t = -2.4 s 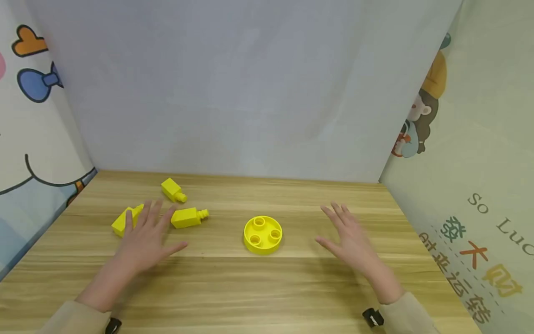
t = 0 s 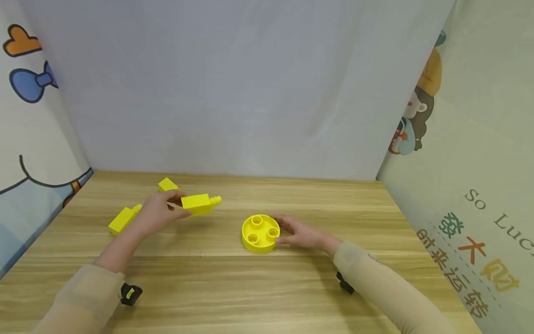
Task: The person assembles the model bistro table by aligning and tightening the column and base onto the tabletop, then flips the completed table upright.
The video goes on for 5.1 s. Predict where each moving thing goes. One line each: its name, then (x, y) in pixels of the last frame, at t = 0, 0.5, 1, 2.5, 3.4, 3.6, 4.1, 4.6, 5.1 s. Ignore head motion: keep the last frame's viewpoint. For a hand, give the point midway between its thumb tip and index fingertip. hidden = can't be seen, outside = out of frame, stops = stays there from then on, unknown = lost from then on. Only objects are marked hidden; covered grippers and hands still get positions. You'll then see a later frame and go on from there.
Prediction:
yellow square leg with threaded tip: (199, 204) (229, 202) (242, 217) (256, 229) (259, 229) (256, 230) (250, 232) stops
left hand: (192, 202) (221, 201) (239, 211) (257, 221) (258, 224) (255, 225) (248, 225) stops

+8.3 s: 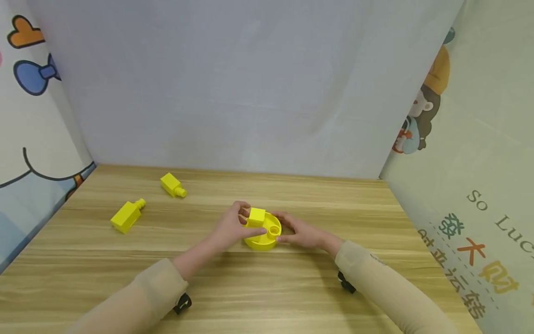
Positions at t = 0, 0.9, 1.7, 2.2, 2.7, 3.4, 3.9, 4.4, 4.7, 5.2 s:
left hand: (256, 215) (258, 217) (259, 221) (260, 222) (253, 223) (252, 223) (250, 223) (249, 219) (232, 205) (185, 198)
right hand: (270, 222) (270, 222) (269, 222) (269, 222) (269, 222) (268, 221) (268, 221) (269, 219) (271, 214) (259, 218)

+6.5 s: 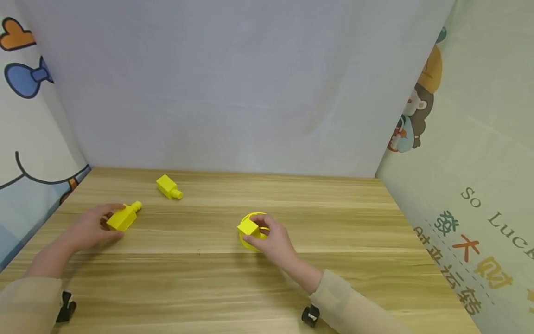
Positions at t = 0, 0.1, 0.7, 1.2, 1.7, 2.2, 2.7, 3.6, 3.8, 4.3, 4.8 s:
yellow square leg with threaded tip: (249, 230) (250, 231) (262, 238) (271, 238) (274, 236) (274, 233) (274, 228) stops
yellow square leg with threaded tip: (124, 218) (124, 217) (135, 220) (147, 213) (169, 204) (192, 200) (221, 202) (241, 219) (242, 221) (241, 221) (245, 226)
left hand: (131, 218) (131, 217) (137, 214) (145, 207) (165, 198) (186, 192) (216, 193) (238, 211) (239, 212) (239, 213) (247, 219)
right hand: (245, 225) (246, 226) (261, 232) (270, 231) (273, 229) (273, 224) (273, 219) (274, 218) (271, 221) stops

